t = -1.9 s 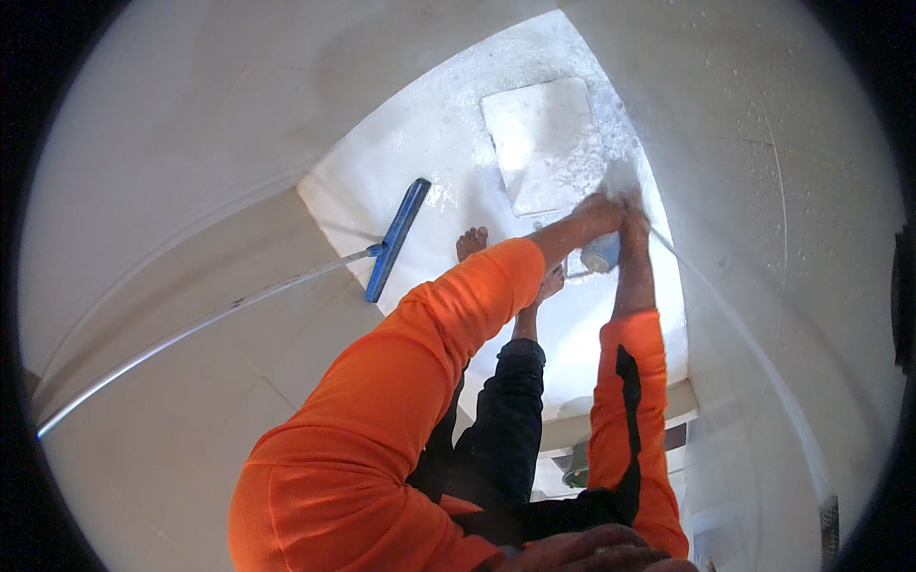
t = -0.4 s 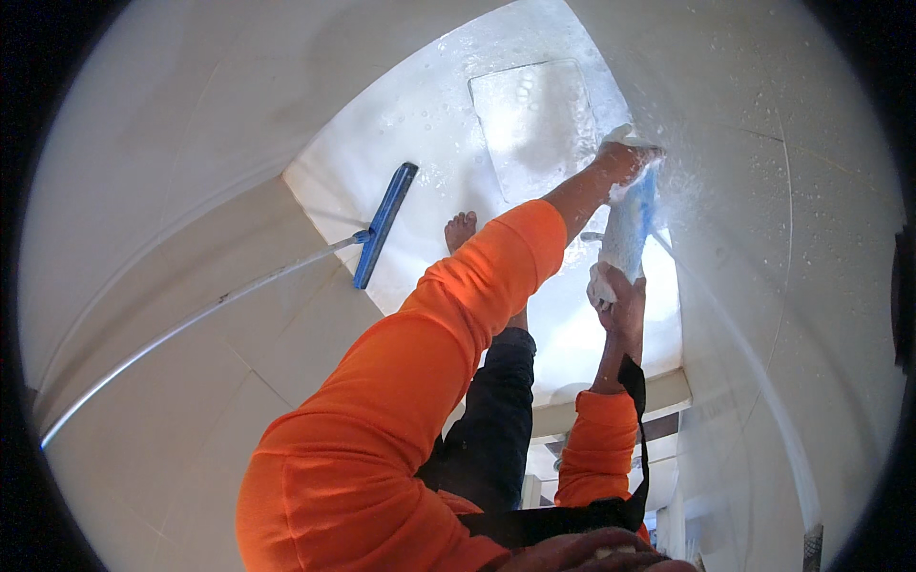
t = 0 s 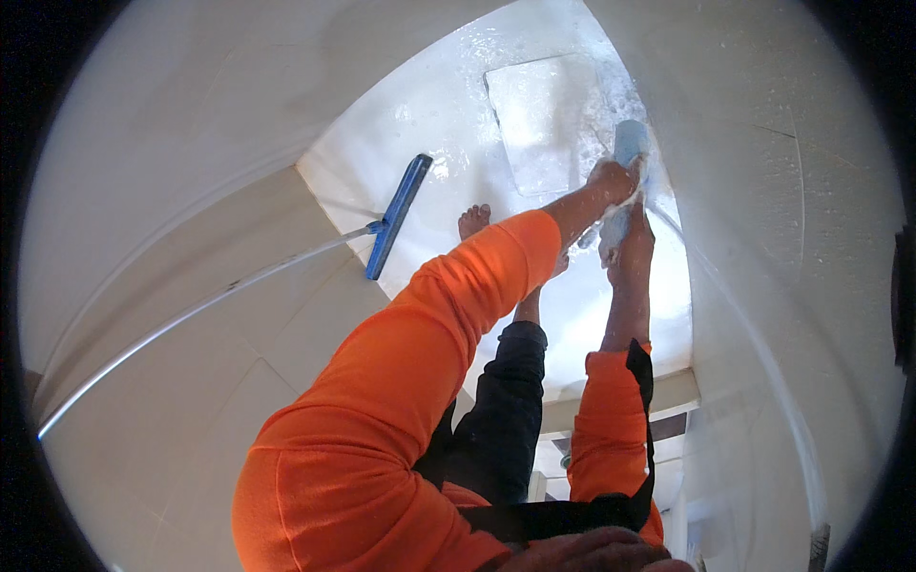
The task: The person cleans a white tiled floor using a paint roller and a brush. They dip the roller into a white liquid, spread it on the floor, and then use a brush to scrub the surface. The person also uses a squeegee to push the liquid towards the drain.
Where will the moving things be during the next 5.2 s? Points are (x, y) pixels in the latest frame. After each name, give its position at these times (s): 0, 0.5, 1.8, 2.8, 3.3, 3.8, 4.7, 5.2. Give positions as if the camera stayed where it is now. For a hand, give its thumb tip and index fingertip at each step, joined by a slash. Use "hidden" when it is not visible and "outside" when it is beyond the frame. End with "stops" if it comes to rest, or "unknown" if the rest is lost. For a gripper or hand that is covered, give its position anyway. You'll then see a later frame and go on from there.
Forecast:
blue paint roller: (624, 183) (626, 164) (615, 182) (599, 192) (599, 192) (602, 182) (624, 176) (637, 186)
left hand: (630, 179)/(627, 164) (650, 151)/(631, 137) (635, 186)/(614, 193) (597, 229)/(585, 205) (609, 221)/(597, 221) (603, 223)/(593, 218) (629, 168)/(615, 185) (640, 169)/(629, 194)
right hand: (634, 203)/(618, 202) (652, 190)/(635, 181) (630, 199)/(618, 198) (604, 155)/(601, 159) (611, 172)/(588, 173) (597, 167)/(590, 167) (635, 164)/(618, 159) (646, 166)/(631, 165)

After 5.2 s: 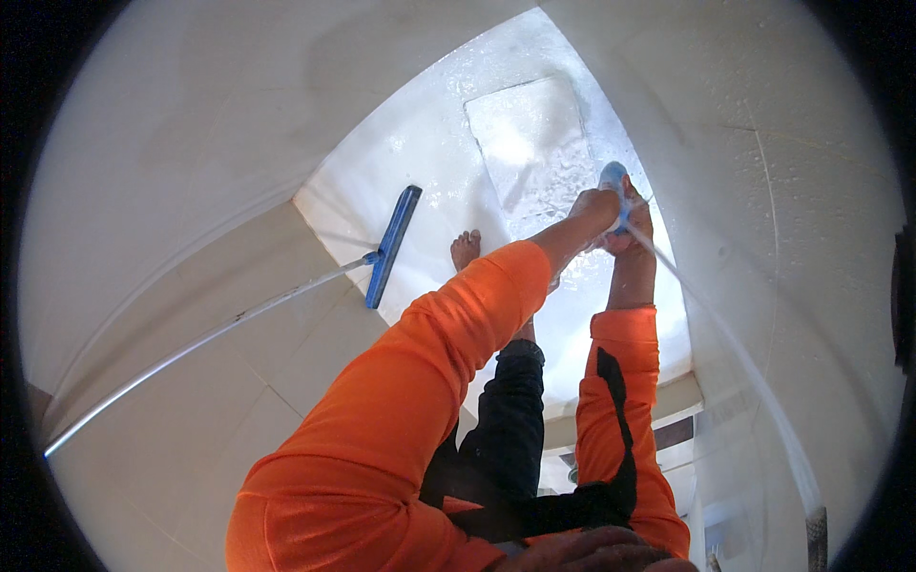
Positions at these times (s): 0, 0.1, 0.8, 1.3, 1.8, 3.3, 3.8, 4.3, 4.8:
blue paint roller: (615, 200) (612, 207) (601, 207) (598, 216) (570, 189) (573, 209) (585, 219) (597, 192) (586, 221)
left hand: (616, 183)/(609, 209) (610, 184)/(607, 212) (605, 192)/(596, 224) (602, 233)/(580, 249) (575, 179)/(573, 202) (575, 217)/(565, 228) (578, 190)/(557, 209) (594, 188)/(587, 194) (594, 239)/(583, 236)
right hand: (622, 180)/(608, 180) (617, 185)/(601, 188) (601, 193)/(586, 192) (630, 190)/(617, 191) (578, 206)/(560, 209) (587, 167)/(580, 171) (593, 202)/(570, 202) (595, 183)/(589, 184) (607, 177)/(593, 175)

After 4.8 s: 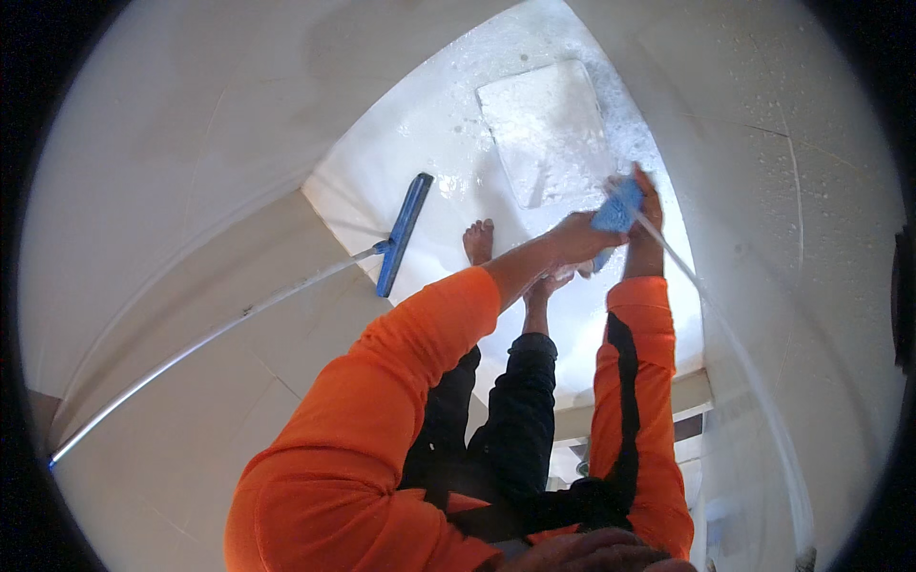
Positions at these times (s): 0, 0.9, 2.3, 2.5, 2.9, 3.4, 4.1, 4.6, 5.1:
blue paint roller: (614, 219) (617, 218) (613, 215) (614, 231) (610, 226) (607, 223) (631, 212) (609, 198) (632, 196)
left hand: (623, 240)/(611, 235) (601, 255)/(616, 242) (589, 249)/(586, 216) (614, 244)/(610, 221) (588, 253)/(584, 229) (615, 239)/(614, 243) (627, 245)/(623, 227) (615, 179)/(615, 199) (648, 190)/(645, 200)
right hand: (638, 173)/(623, 170) (638, 185)/(618, 176) (633, 182)/(634, 196) (676, 185)/(664, 184) (631, 195)/(628, 195) (667, 175)/(644, 169) (671, 166)/(655, 171) (621, 182)/(610, 180) (663, 203)/(645, 197)

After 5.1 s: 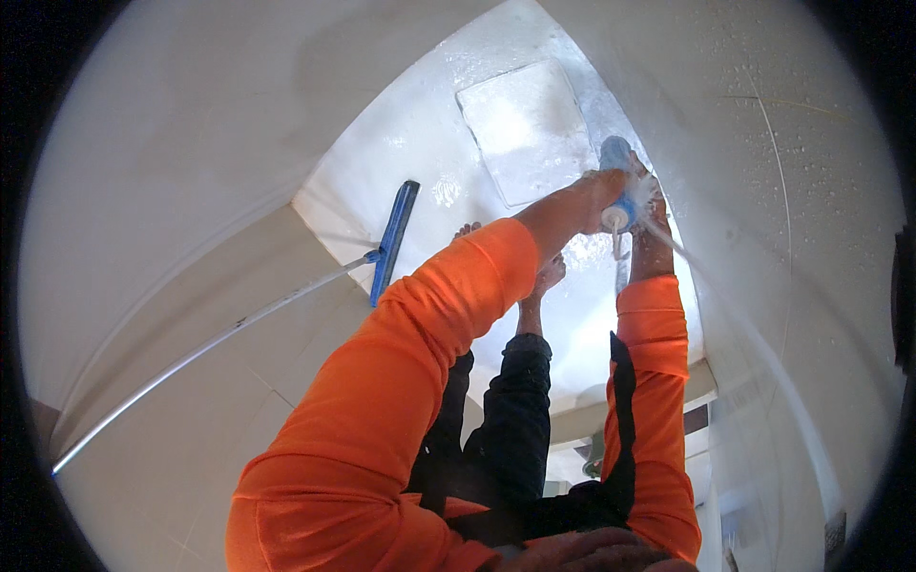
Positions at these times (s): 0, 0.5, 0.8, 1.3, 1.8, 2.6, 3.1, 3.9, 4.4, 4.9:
blue paint roller: (617, 183) (617, 206) (621, 198) (630, 175) (599, 199) (615, 196) (607, 158) (613, 191) (607, 185) (599, 204)
left hand: (632, 175)/(630, 187) (614, 244)/(599, 219) (630, 224)/(611, 207) (646, 178)/(641, 183) (599, 241)/(582, 228) (618, 188)/(609, 202) (626, 163)/(619, 177) (632, 226)/(626, 223) (616, 224)/(602, 212) (600, 244)/(585, 225)
right hand: (648, 188)/(630, 184) (611, 178)/(621, 172) (646, 154)/(625, 156) (655, 148)/(623, 160) (608, 172)/(611, 168) (627, 171)/(607, 174) (646, 160)/(621, 160) (607, 184)/(599, 189) (604, 168)/(596, 174) (599, 171)/(598, 174)

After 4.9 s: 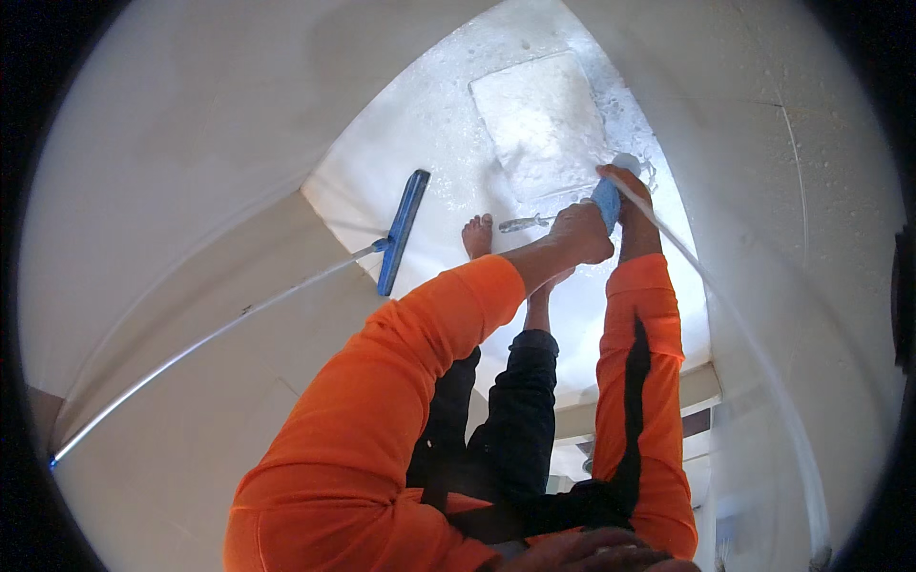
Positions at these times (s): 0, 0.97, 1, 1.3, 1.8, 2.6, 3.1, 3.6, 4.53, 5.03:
blue paint roller: (607, 202) (633, 172) (634, 169) (632, 176) (596, 190) (618, 184) (630, 184) (619, 179) (598, 214) (605, 194)
left hand: (605, 245)/(591, 225) (647, 172)/(647, 183) (649, 171)/(649, 181) (650, 199)/(633, 201) (611, 239)/(593, 218) (616, 174)/(618, 196) (645, 174)/(619, 169) (639, 195)/(639, 202) (582, 257)/(572, 232) (595, 243)/(588, 241)
right hand: (608, 167)/(608, 170) (647, 174)/(633, 170) (648, 174)/(632, 170) (660, 184)/(632, 179) (595, 161)/(594, 168) (625, 186)/(626, 185) (638, 175)/(620, 169) (645, 204)/(633, 200) (604, 168)/(596, 168) (633, 151)/(615, 145)

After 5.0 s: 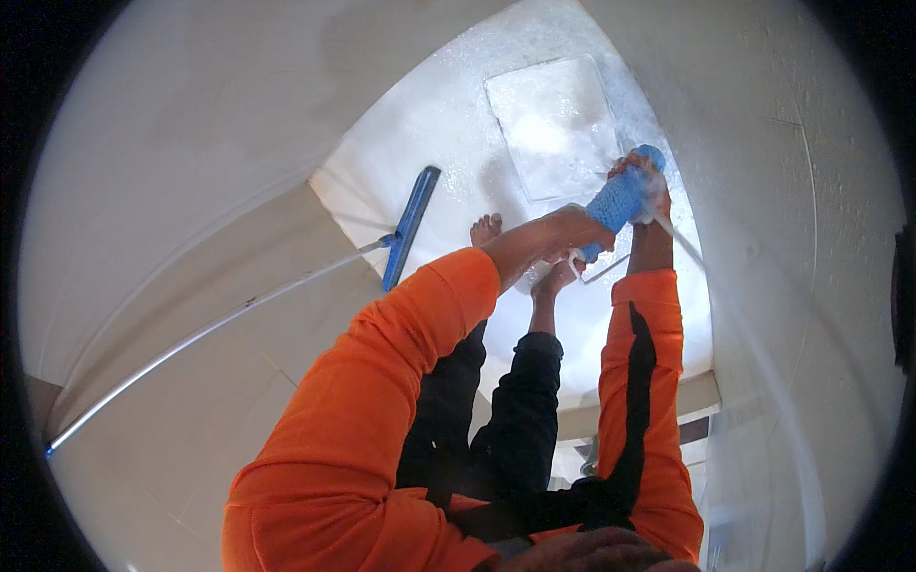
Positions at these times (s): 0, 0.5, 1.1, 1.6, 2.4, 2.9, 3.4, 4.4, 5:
blue paint roller: (618, 200) (617, 193) (621, 219) (636, 209) (633, 136) (626, 177) (642, 170) (629, 191) (619, 202)
left hand: (607, 249)/(599, 247) (602, 239)/(592, 218) (617, 265)/(604, 228) (643, 205)/(627, 207) (660, 131)/(649, 125) (652, 176)/(638, 164) (667, 164)/(656, 153) (645, 149)/(640, 131) (641, 208)/(629, 198)
right hand: (647, 158)/(628, 151) (596, 187)/(611, 192) (633, 157)/(621, 171) (636, 211)/(641, 196) (621, 187)/(634, 165) (604, 197)/(632, 175) (667, 186)/(668, 174) (623, 248)/(622, 226) (606, 241)/(627, 218)

